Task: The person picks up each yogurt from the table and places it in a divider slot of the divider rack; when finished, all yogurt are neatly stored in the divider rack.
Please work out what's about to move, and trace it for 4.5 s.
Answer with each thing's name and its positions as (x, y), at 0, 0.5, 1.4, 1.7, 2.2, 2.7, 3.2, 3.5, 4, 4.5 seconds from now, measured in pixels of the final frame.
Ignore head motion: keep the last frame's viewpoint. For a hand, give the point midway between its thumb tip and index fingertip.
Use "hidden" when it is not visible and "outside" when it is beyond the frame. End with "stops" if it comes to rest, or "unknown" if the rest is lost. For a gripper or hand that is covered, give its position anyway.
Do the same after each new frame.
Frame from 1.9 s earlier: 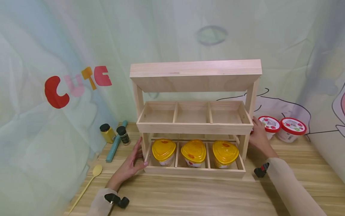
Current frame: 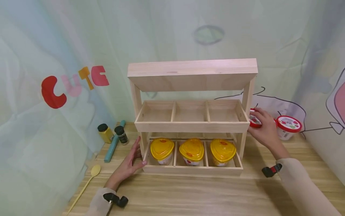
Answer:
white yogurt cup with red lid: (253, 122) (257, 120) (261, 119) (262, 119) (265, 115) (265, 108) (255, 106) (245, 106) (232, 105) (218, 104)
right hand: (238, 120) (243, 120) (248, 119) (249, 119) (252, 115) (251, 108) (240, 106) (231, 106) (219, 105) (205, 104)

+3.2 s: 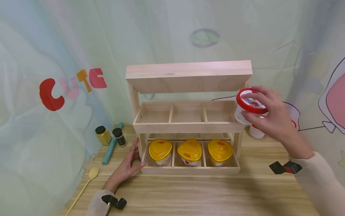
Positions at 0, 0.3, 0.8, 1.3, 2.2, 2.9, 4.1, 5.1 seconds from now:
white yogurt cup with red lid: (250, 106) (241, 106) (229, 105) (215, 104) (182, 104) (170, 101) (155, 105) (153, 109)
right hand: (236, 107) (227, 107) (216, 106) (202, 105) (170, 104) (157, 100) (144, 105) (142, 113)

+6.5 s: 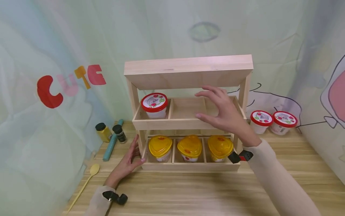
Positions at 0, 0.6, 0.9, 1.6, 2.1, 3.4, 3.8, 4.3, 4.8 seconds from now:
white yogurt cup with red lid: (260, 122) (260, 122) (260, 122) (260, 122) (259, 121) (259, 120) (260, 115) (266, 107) (268, 100)
right hand: (190, 106) (222, 111) (236, 109) (247, 108) (249, 113) (246, 120) (247, 114) (253, 107) (256, 101)

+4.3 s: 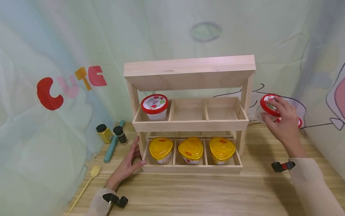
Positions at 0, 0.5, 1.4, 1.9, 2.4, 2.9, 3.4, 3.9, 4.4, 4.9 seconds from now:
white yogurt cup with red lid: (269, 109) (271, 102) (249, 102) (231, 99) (210, 100) (195, 101) (191, 105) stops
right hand: (256, 108) (259, 102) (239, 105) (221, 102) (200, 102) (184, 103) (181, 109) (181, 109) (200, 105) (226, 102)

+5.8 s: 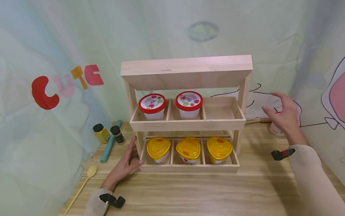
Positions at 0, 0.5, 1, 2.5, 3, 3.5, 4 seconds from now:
white yogurt cup with red lid: (277, 128) (277, 128) (282, 123) (286, 97) hidden hidden (230, 99)
right hand: (260, 99) (269, 109) (271, 119) (273, 94) (264, 91) (241, 100) (217, 105)

